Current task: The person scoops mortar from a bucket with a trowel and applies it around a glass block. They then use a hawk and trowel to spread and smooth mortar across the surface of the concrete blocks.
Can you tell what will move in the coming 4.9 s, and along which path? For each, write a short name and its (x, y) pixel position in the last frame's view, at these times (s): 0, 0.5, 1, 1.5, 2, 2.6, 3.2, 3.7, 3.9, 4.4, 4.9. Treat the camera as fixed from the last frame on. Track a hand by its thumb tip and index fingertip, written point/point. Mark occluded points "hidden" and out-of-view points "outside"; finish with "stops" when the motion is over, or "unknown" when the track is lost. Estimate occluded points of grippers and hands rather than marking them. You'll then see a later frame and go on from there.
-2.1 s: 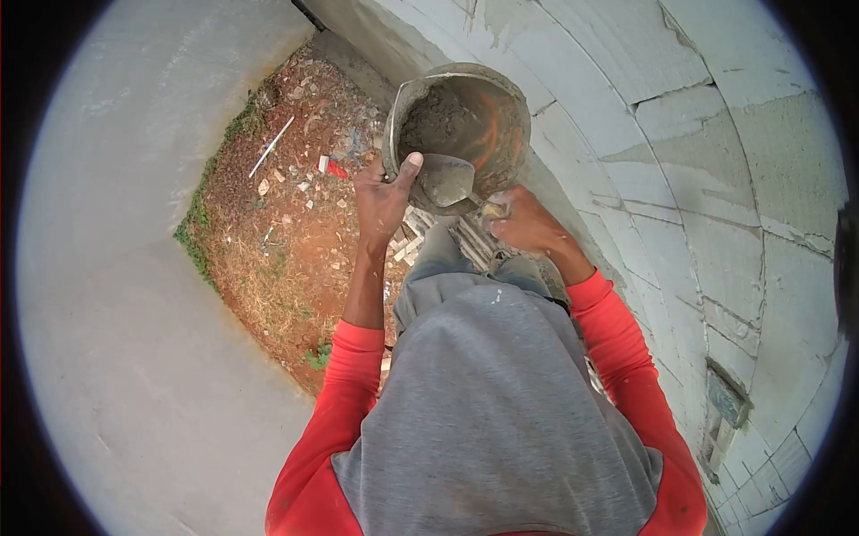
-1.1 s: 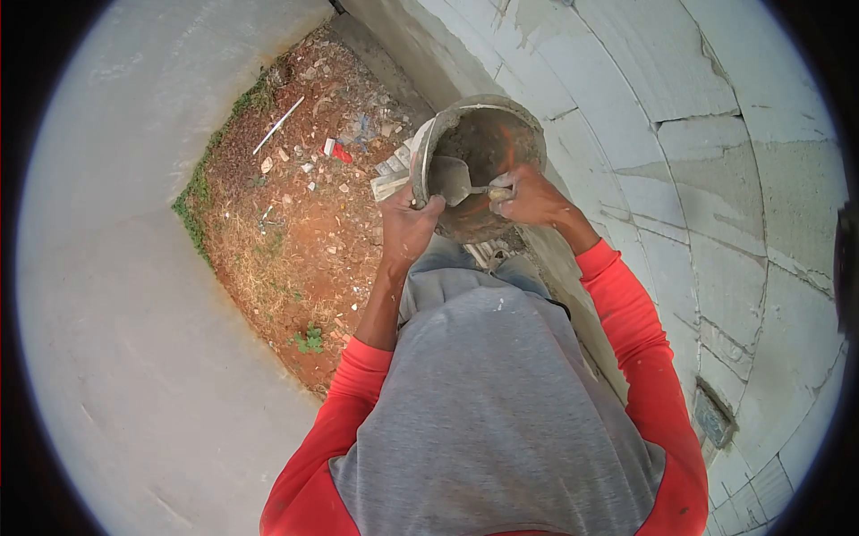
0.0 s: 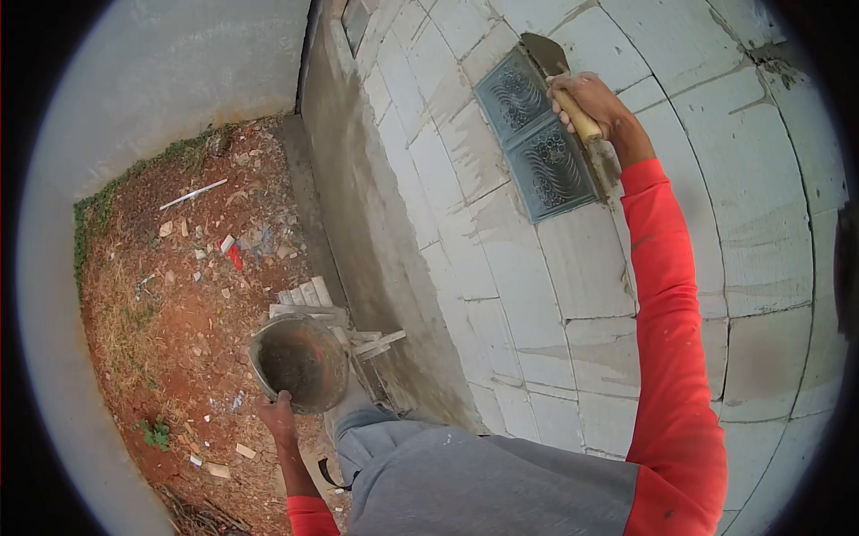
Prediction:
round mortar bucket: (299, 363) (287, 377) (281, 372) (283, 385) (293, 372) (355, 304) (380, 310) (303, 352) (282, 369) (295, 361) (298, 374)
wooden-handled steel trowel: (557, 78) (553, 72) (562, 79) (551, 64) (521, 79) (377, 293) (403, 328) (493, 106) (497, 51) (588, 44) (550, 40)
left hand: (286, 395)/(285, 385) (280, 412)/(277, 404) (273, 408)/(270, 401) (273, 417)/(271, 409) (280, 403)/(278, 395) (327, 336)/(328, 321) (348, 344)/(349, 338) (288, 389)/(287, 379) (275, 404)/(272, 393) (279, 394)/(275, 384) (285, 405)/(282, 396)
right hand: (552, 79)/(555, 96) (551, 73)/(547, 84) (562, 71)/(560, 85) (546, 56)/(550, 71) (526, 93)/(528, 111) (392, 311)/(400, 304) (418, 351)/(425, 357) (510, 120)/(514, 134) (526, 60)/(514, 73) (593, 45)/(600, 60) (569, 43)/(571, 39)

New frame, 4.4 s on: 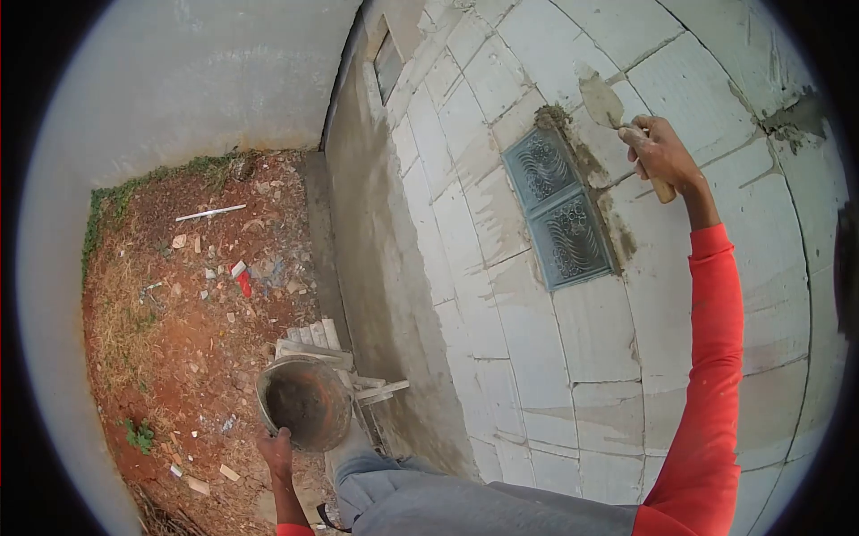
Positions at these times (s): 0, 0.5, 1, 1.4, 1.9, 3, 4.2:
round mortar bucket: (305, 402) (306, 414) (297, 425) (294, 416) (289, 428) stops
wooden-handled steel trowel: (617, 125) (581, 117) (582, 115) (542, 132) (546, 100) (531, 103) (557, 102)
left hand: (285, 431)/(282, 421) (289, 442)/(287, 433) (285, 456)/(283, 447) (280, 445)/(280, 438) (277, 455)/(276, 450) (279, 447)/(278, 442) (275, 450)/(274, 443)
right hand: (622, 127)/(627, 140) (599, 121)/(601, 117) (598, 121)/(597, 114) (551, 144)/(547, 141) (557, 101)/(561, 93) (543, 98)/(543, 89) (574, 100)/(573, 91)

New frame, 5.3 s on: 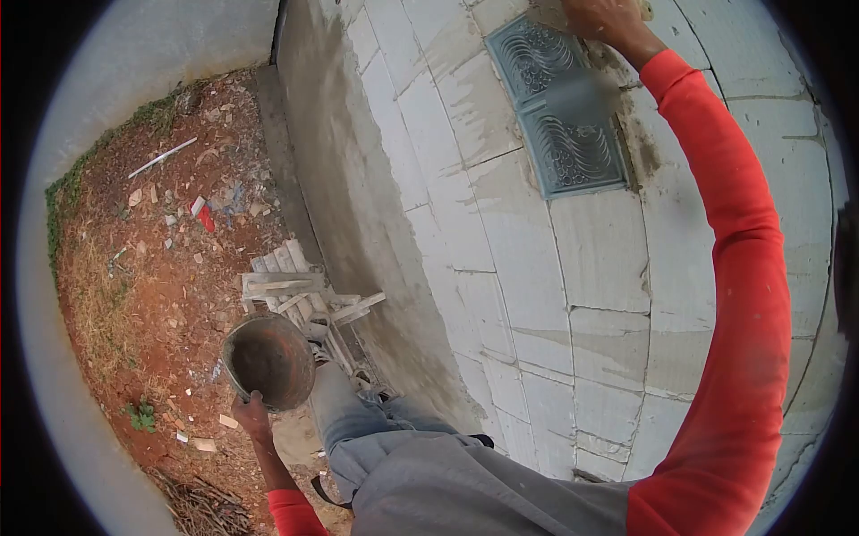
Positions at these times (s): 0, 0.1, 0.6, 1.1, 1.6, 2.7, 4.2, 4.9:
round mortar bucket: (268, 362) (268, 362) (272, 367) (267, 377) (264, 433) (255, 409) stops
wooden-handled steel trowel: (560, 12) (564, 5) (611, 77) (540, 55) (472, 52) (485, 89) (518, 143) (520, 171)
left hand: (257, 393)/(256, 389) (257, 395)/(256, 390) (261, 398)/(259, 393) (260, 411)/(258, 406) (260, 462)/(257, 458) (249, 441)/(245, 437) (251, 434)/(245, 428) (254, 440)/(248, 437)
right hand: (571, 1)/outside outside (638, 85)/(643, 80) (550, 81)/(559, 73) (459, 86)/(471, 73) (478, 116)/(494, 101) (503, 193)/(523, 171) (510, 230)/(528, 206)

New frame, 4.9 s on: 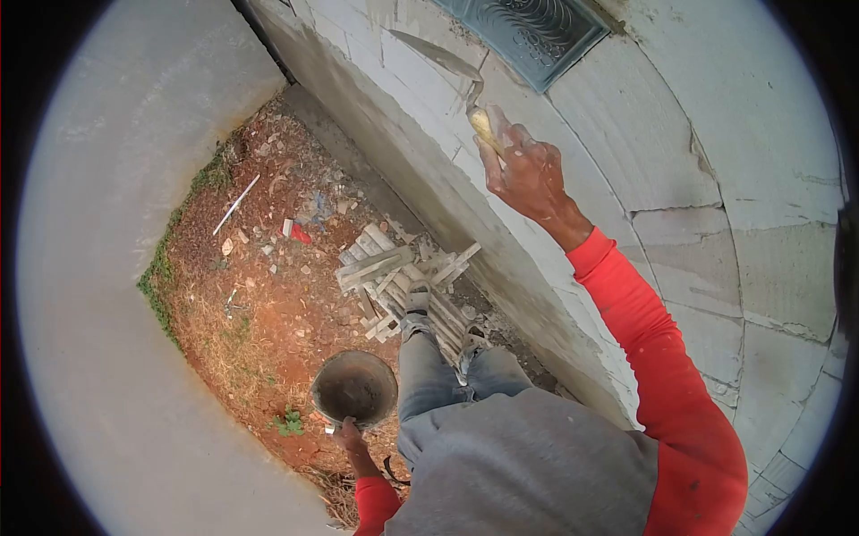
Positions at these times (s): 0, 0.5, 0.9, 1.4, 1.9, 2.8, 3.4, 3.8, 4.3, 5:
round mortar bucket: (354, 389) (359, 388) (358, 390) (354, 374) (389, 382) (341, 374) (352, 401) (332, 396) (333, 394) (339, 399)
wooden-handled steel trowel: (467, 79) (499, 85) (506, 93) (517, 246) (510, 303) outside outside outside outside (400, 47)
left hand: (352, 417)/(349, 416) (352, 417)/(348, 413) (353, 416)/(351, 416) (362, 414)/(361, 412) (391, 420)/(394, 424) (367, 406)/(367, 404) (370, 426)/(372, 427) (358, 425)/(360, 427) (357, 418)/(360, 420) (358, 423)/(362, 428)
right hand: (489, 148)/(502, 111) (514, 153)/(529, 119) (513, 140)/(530, 112) (523, 268)/(535, 263) (510, 313)/(519, 308) outside outside outside outside (396, 73)/(414, 81)

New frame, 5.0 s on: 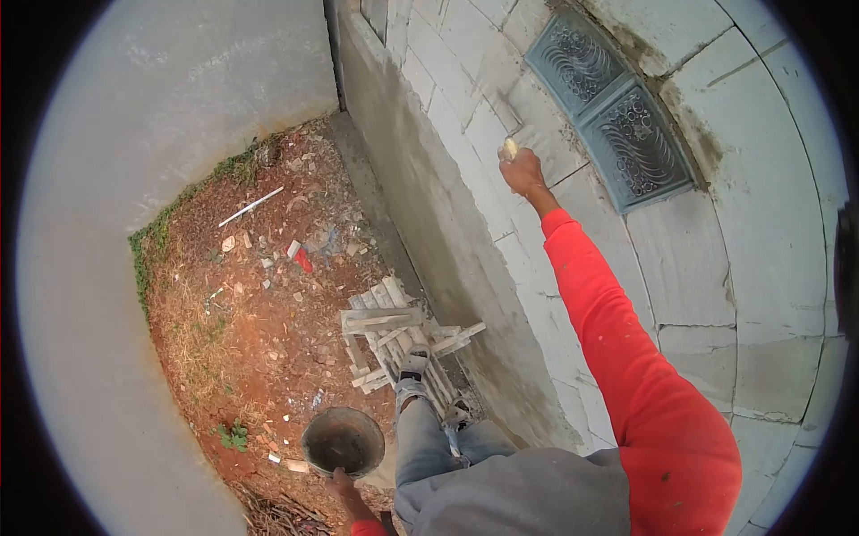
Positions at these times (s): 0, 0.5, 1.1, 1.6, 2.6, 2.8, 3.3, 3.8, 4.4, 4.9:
round mortar bucket: (342, 444) (338, 434) (344, 446) (346, 429) (392, 242) stops
wooden-handled steel trowel: (510, 129) (501, 121) (467, 146) (468, 221) (547, 431) (553, 433) (547, 461) (721, 404) (711, 360) (647, 395)
left hand: (339, 468)/(339, 474) (334, 463)/(339, 469) (344, 467)/(346, 472) (342, 452)/(344, 455) (421, 405)/(415, 409) (442, 484)/(441, 488) (425, 437)/(420, 436) (472, 431)/(466, 417) (456, 459)/(451, 434) (752, 289)/(740, 212)
right hand: (500, 152)/(510, 164) (490, 144)/(497, 164) (455, 165)/(465, 170) (464, 240)/(472, 249) (542, 445)/(544, 455) (545, 448)/(545, 457) (532, 480)/(534, 478) (696, 439)/(692, 427) (691, 397)/(686, 393) (636, 422)/(639, 415)

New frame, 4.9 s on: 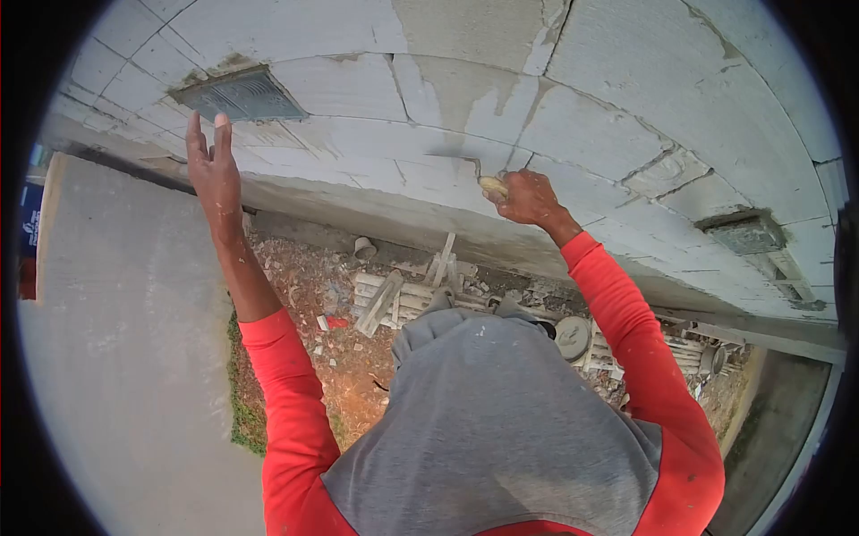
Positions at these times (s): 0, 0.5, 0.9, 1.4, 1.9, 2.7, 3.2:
wooden-handled steel trowel: (472, 167) (550, 170) (541, 203) (600, 183) (617, 219) (669, 235) (665, 210)
right hand: (491, 196)/(501, 186) (559, 207)/(567, 193) (550, 234)/(559, 224) (608, 227)/(616, 215) (631, 253)/(643, 246) (674, 260)/(689, 255) (673, 249)/(684, 242)

